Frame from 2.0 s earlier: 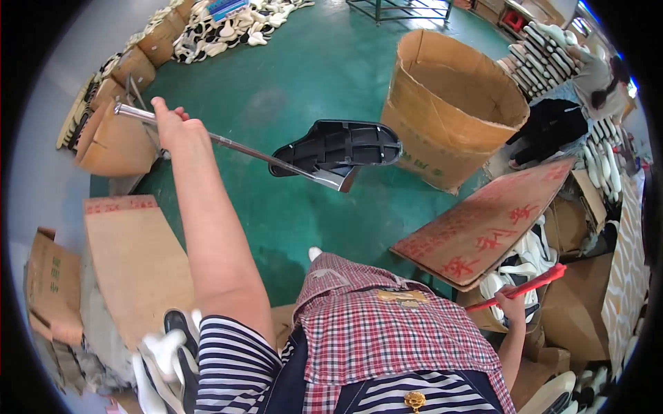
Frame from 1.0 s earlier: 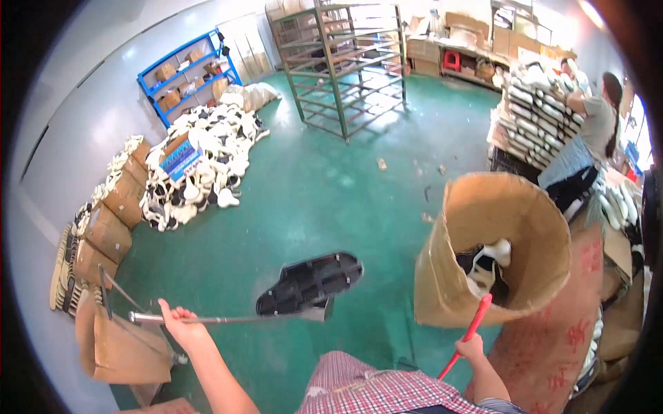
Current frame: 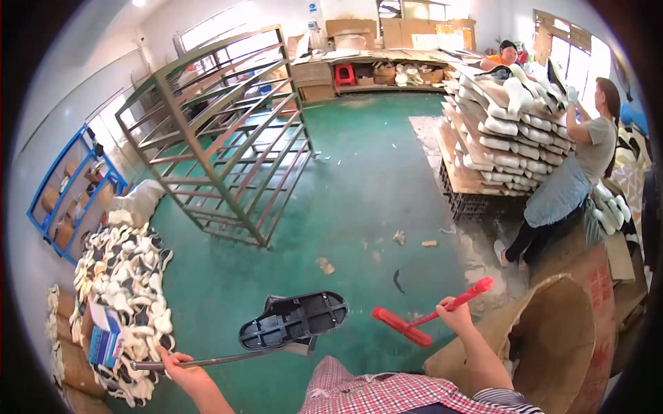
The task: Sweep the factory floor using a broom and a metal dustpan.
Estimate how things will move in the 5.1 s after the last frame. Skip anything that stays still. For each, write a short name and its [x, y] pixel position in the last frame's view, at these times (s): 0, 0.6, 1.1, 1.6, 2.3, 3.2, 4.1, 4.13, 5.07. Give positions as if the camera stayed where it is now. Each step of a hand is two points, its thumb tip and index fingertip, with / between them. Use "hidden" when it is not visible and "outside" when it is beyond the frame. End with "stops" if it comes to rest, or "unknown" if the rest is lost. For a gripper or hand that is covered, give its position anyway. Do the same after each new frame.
red broom: [425, 319] [443, 213] [424, 136] [420, 94] [447, 87] [491, 90] [526, 99] [528, 98] [584, 115]
long-handled metal dustpan: [264, 352] [311, 156] [351, 99] [378, 76] [414, 63] [480, 64] [523, 86] [524, 87] [541, 101]
black slipper: [293, 321] [335, 149] [368, 97] [389, 76] [425, 66] [488, 68] [531, 100] [533, 100] [594, 110]
left hand: [156, 349]/[173, 367] [259, 127]/[262, 139] [311, 75]/[313, 82] [353, 57]/[354, 61] [396, 45]/[396, 49] [471, 44]/[469, 47] [520, 68]/[519, 70] [522, 69]/[521, 71] [531, 79]/[531, 83]
right hand: [440, 308]/[443, 308] [460, 206]/[460, 209] [428, 131]/[430, 134] [424, 92]/[425, 95] [452, 86]/[452, 88] [498, 90]/[498, 91] [534, 101]/[534, 102] [537, 100]/[537, 102] [595, 97]/[597, 102]

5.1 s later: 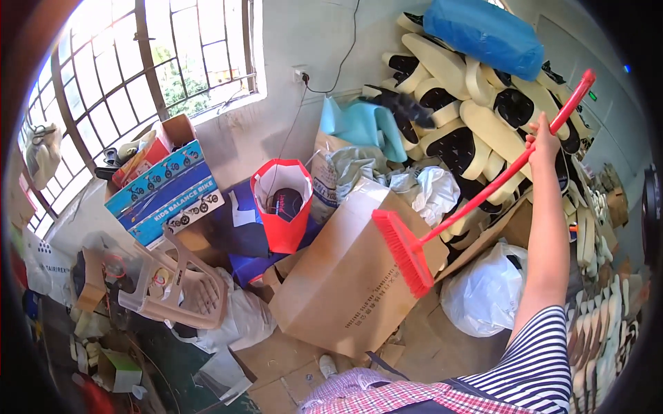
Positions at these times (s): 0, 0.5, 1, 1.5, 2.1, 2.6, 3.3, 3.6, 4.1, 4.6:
red broom: [466, 207] [464, 316] outside outside [180, 370] [176, 395] outside outside outside outside
long-handled metal dustpan: [222, 378] outside outside outside outside outside outside outside outside hidden
right hand: [541, 110]/[535, 123] [560, 186]/[539, 168] outside/[211, 410] outside [196, 382]/[194, 375] [195, 398]/[190, 390] outside outside outside outside

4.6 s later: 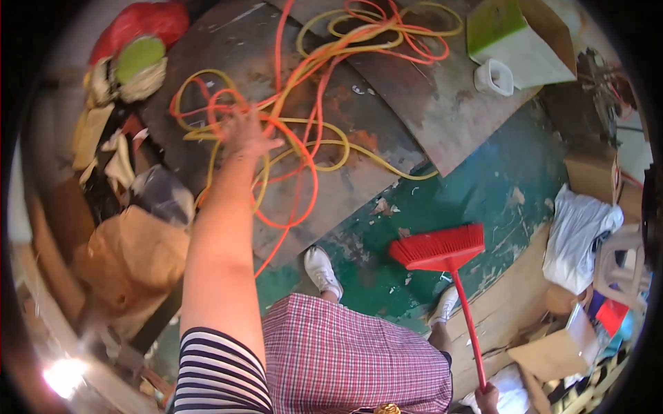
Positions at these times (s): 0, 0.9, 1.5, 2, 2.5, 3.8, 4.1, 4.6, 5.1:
red broom: [460, 290] [352, 253] [245, 67] [282, 138] [363, 141] [280, 47] [416, 232] [247, 135] [374, 121]
right hand: [471, 389]/[478, 388] [464, 352]/[471, 349] [316, 158]/[322, 130] [405, 258]/[398, 228] [471, 331]/[467, 304] [386, 166]/[381, 137] [501, 363]/[506, 341] [318, 220]/[303, 191] [461, 273]/[463, 236]

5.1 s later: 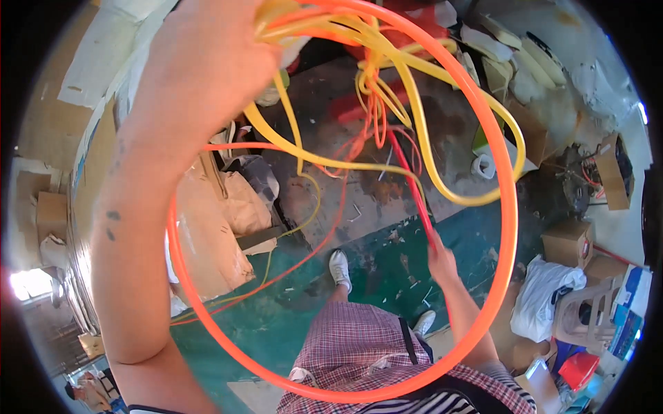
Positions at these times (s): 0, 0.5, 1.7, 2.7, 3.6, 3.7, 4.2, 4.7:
red broom: [409, 176] [439, 256] [418, 266] [379, 208] [438, 295] [442, 310] [440, 296] [446, 297]
tangle of orange and yellow hoses: [363, 103] [340, 84] [292, 89] [288, 105] [306, 160] [326, 184] stops
left hand: [316, 28]/[315, 4] outside outside [244, 4]/outside [284, 159]/[261, 133] [283, 228]/[259, 207] [354, 386]/[347, 381] [386, 405]/[382, 401]
right hand: [433, 250]/[436, 231] [464, 341]/[470, 321] [447, 342]/[451, 325] [404, 271]/[404, 251] [465, 360]/[467, 346] [467, 365]/[469, 351] [464, 340]/[464, 326] [466, 332]/[466, 319]

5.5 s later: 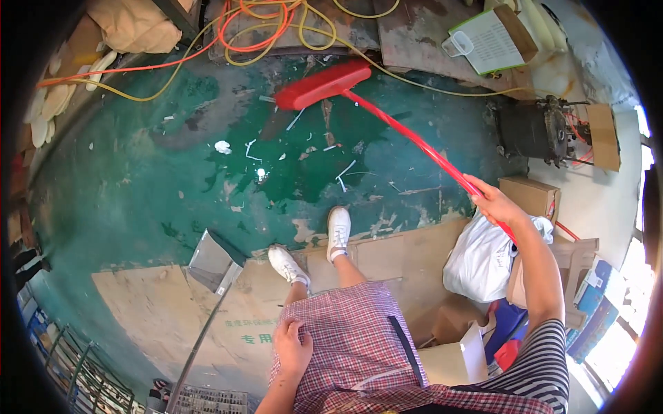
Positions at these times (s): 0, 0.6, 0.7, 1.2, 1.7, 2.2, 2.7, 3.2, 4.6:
red broom: [399, 126] [414, 120] [421, 115] [419, 170] [395, 176] [346, 174] [373, 154] [401, 139] [366, 122]
left hand: [307, 336]/[301, 325] [321, 328]/[316, 317] [324, 326]/[318, 314] [317, 280]/[315, 274] [359, 86]/[362, 83] [361, 66]/[353, 62] [379, 63]/[383, 53] [329, 176]/[323, 164] [238, 340]/[224, 340]
right hand: [474, 200]/[467, 179] [491, 190]/[485, 173] [500, 174]/[493, 157] [523, 226]/[517, 209] [480, 225]/[478, 219] [461, 230]/[463, 227] [462, 197]/[462, 194] [473, 201]/[473, 203] [440, 182]/[431, 158]

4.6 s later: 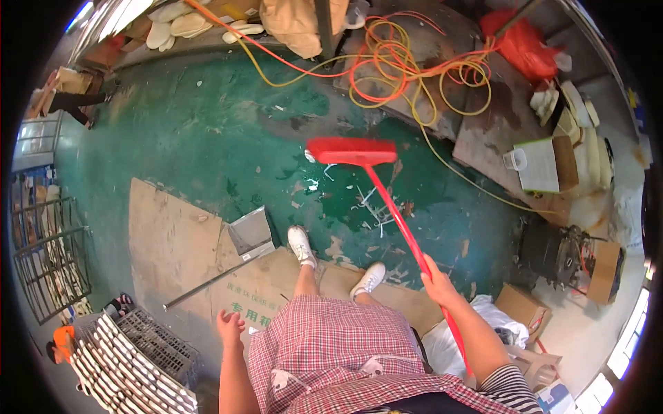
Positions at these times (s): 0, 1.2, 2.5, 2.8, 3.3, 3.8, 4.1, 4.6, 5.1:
red broom: [392, 207] [386, 175] [342, 184] [345, 180] [347, 189] [265, 165] [232, 131] [314, 236] [377, 227]
long-handled metal dustpan: [249, 243] [241, 233] [248, 241] [260, 221] [264, 214] [231, 225] [223, 225] [217, 226] [248, 206]
left hand: [239, 314]/[228, 310] [185, 278]/[189, 277] [185, 296]/[188, 294] [194, 272]/[195, 269] [186, 265]/[189, 263] [160, 277]/[163, 276] [154, 278]/[157, 277] [148, 271]/[152, 270] [178, 242]/[179, 237]
right hand: [425, 273]/[427, 253] [410, 227]/[412, 208] [374, 240]/[369, 220] [378, 240]/[375, 223] [373, 270]/[375, 254] [302, 216]/[300, 201] [261, 169]/[256, 156] [339, 314]/[341, 297] [376, 294]/[382, 281]

